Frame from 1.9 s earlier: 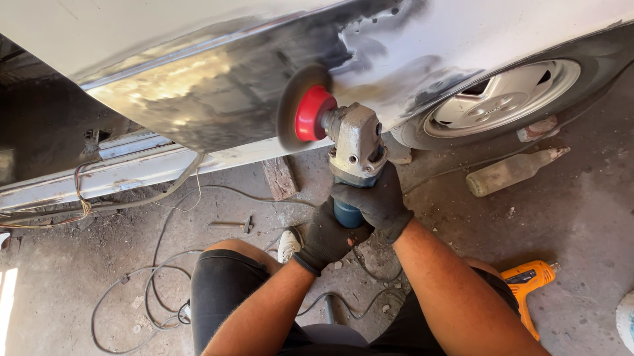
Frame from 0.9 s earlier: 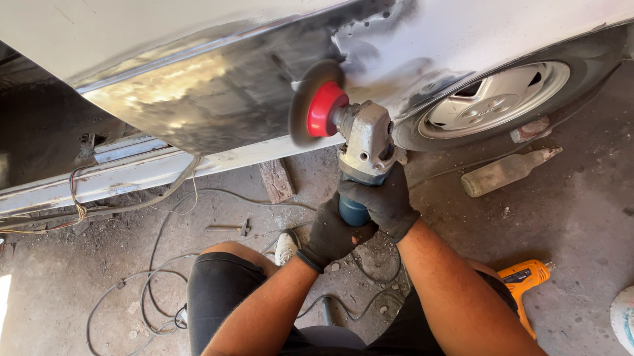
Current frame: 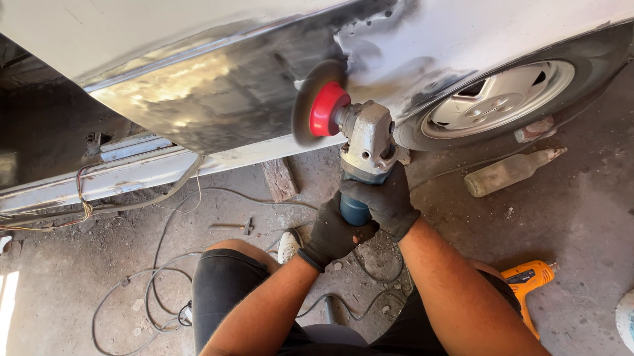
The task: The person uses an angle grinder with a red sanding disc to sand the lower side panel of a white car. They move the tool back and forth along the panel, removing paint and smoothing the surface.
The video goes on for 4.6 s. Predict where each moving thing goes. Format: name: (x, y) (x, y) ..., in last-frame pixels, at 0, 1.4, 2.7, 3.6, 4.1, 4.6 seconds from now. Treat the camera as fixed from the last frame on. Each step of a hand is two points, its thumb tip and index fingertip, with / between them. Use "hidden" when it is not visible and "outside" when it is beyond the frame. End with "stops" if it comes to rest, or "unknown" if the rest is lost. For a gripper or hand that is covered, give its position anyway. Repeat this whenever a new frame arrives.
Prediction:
angle grinder with red sanding disc: (362, 140) (318, 146) (330, 153) (342, 152) (346, 151) (353, 152)
left hand: (376, 225)/(359, 202) (345, 226)/(325, 203) (344, 229)/(348, 206) (353, 231)/(356, 205) (357, 233)/(360, 205) (362, 234)/(365, 205)
right hand: (336, 182)/(355, 144) (301, 193)/(308, 153) (312, 198)/(322, 165) (324, 200)/(340, 164) (327, 198)/(341, 163) (336, 195)/(350, 163)

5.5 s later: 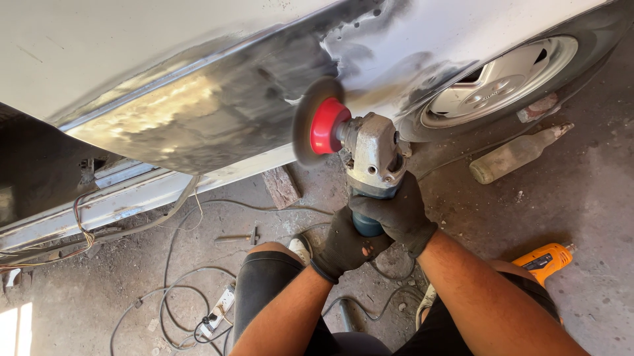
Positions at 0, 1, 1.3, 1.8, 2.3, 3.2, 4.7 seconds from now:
angle grinder with red sanding disc: (367, 154) (352, 160) (343, 162) (332, 167) (330, 167) (328, 167) (351, 164)
left hand: (385, 241)/(382, 206) (376, 246)/(370, 209) (371, 247)/(363, 209) (366, 248)/(357, 211) (367, 250)/(356, 211) (371, 252)/(358, 212) (383, 250)/(371, 215)
right hand: (352, 202)/(364, 169) (335, 206)/(345, 169) (328, 207)/(336, 171) (316, 213)/(325, 173) (313, 216)/(326, 171) (318, 214)/(325, 177) (335, 207)/(348, 168)

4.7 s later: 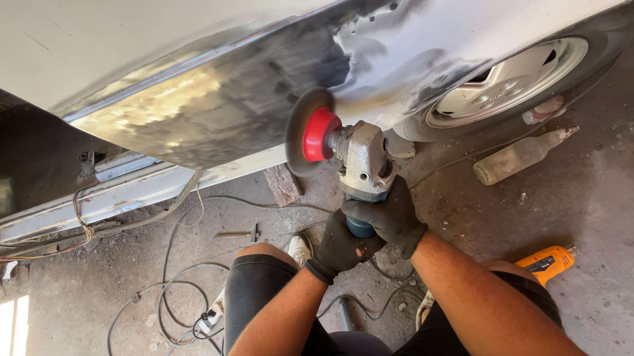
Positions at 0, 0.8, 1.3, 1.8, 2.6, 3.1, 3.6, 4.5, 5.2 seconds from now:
angle grinder with red sanding disc: (359, 161) (370, 158) (376, 155) (376, 152) (348, 161) (340, 167) (352, 164) (363, 161) (373, 160)
left hand: (389, 249)/(377, 214) (392, 248)/(384, 209) (390, 246)/(385, 204) (392, 230)/(387, 206) (368, 234)/(369, 210) (364, 236)/(362, 212) (371, 233)/(370, 207) (382, 233)/(381, 206) (396, 232)/(388, 206)
right hand: (342, 204)/(355, 165) (355, 202)/(367, 165) (358, 201)/(370, 167) (357, 199)/(371, 161) (326, 206)/(342, 165) (320, 210)/(334, 168) (333, 206)/(350, 165) (340, 203)/(357, 164) (355, 202)/(369, 165)

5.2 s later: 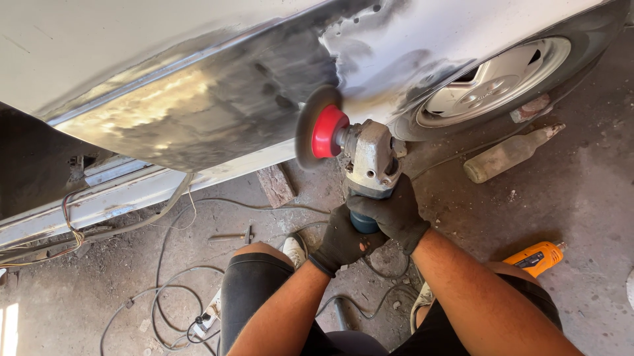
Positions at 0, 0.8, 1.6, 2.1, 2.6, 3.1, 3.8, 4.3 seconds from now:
angle grinder with red sanding disc: (365, 159) (343, 165) (342, 168) (349, 165) (358, 163) (369, 161) (362, 163) (346, 168)
left hand: (388, 231)/(380, 205) (365, 230)/(366, 205) (356, 234)/(351, 212) (366, 232)/(359, 212) (376, 230)/(367, 213) (396, 232)/(380, 209) (378, 240)/(372, 210) (367, 237)/(363, 208)
right hand: (347, 202)/(360, 165) (329, 206)/(342, 169) (326, 216)/(342, 174) (331, 208)/(349, 166) (342, 205)/(356, 166) (343, 201)/(366, 158) (343, 206)/(357, 169) (330, 210)/(344, 172)

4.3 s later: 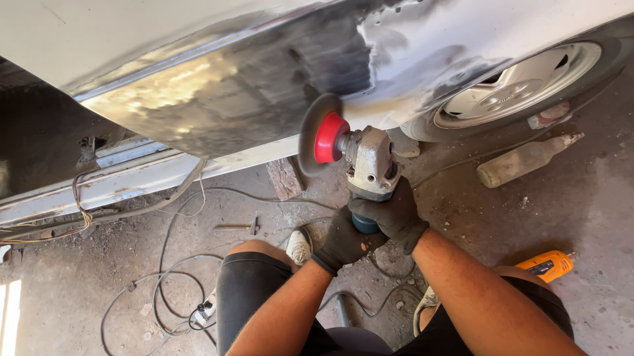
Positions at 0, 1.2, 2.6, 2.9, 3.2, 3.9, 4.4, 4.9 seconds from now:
angle grinder with red sanding disc: (365, 163) (367, 165) (390, 162) (378, 165) (364, 166) (394, 155) (362, 161) (365, 159)
left hand: (382, 235)/(379, 205) (403, 238)/(379, 202) (404, 233)/(393, 213) (397, 229)/(384, 211) (387, 228)/(375, 210) (404, 233)/(394, 208) (382, 226)/(377, 212) (391, 229)/(380, 210)
right hand: (346, 204)/(362, 168) (353, 204)/(365, 172) (362, 200)/(383, 164) (356, 201)/(374, 164) (343, 208)/(361, 171) (367, 198)/(382, 169) (346, 200)/(355, 167) (345, 204)/(355, 172)

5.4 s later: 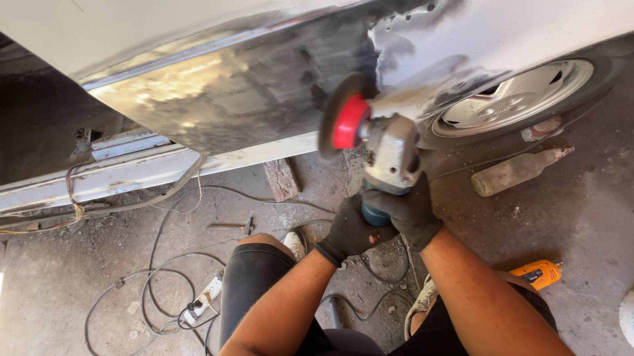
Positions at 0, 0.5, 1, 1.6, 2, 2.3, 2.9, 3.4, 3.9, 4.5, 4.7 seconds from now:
angle grinder with red sanding disc: (385, 151) (399, 145) (379, 140) (340, 164) (358, 162) (272, 174) (381, 160) (282, 179) (368, 170) (286, 184) (345, 174)
left hand: (396, 227)/(386, 201) (406, 225)/(398, 198) (392, 223)/(387, 198) (372, 229)/(355, 211) (365, 242)/(353, 213) (322, 225)/(312, 211) (388, 243)/(379, 213) (335, 230)/(322, 217) (389, 245)/(378, 223) (341, 238)/(331, 223) (378, 241)/(365, 220)
right hand: (357, 198)/(372, 165) (362, 190)/(379, 156) (354, 184)/(373, 149) (333, 206)/(338, 175) (333, 210)/(339, 189) (278, 213)/(280, 187) (359, 204)/(368, 181) (281, 216)/(284, 188) (353, 209)/(360, 192) (286, 220)/(288, 195) (336, 212)/(345, 194)

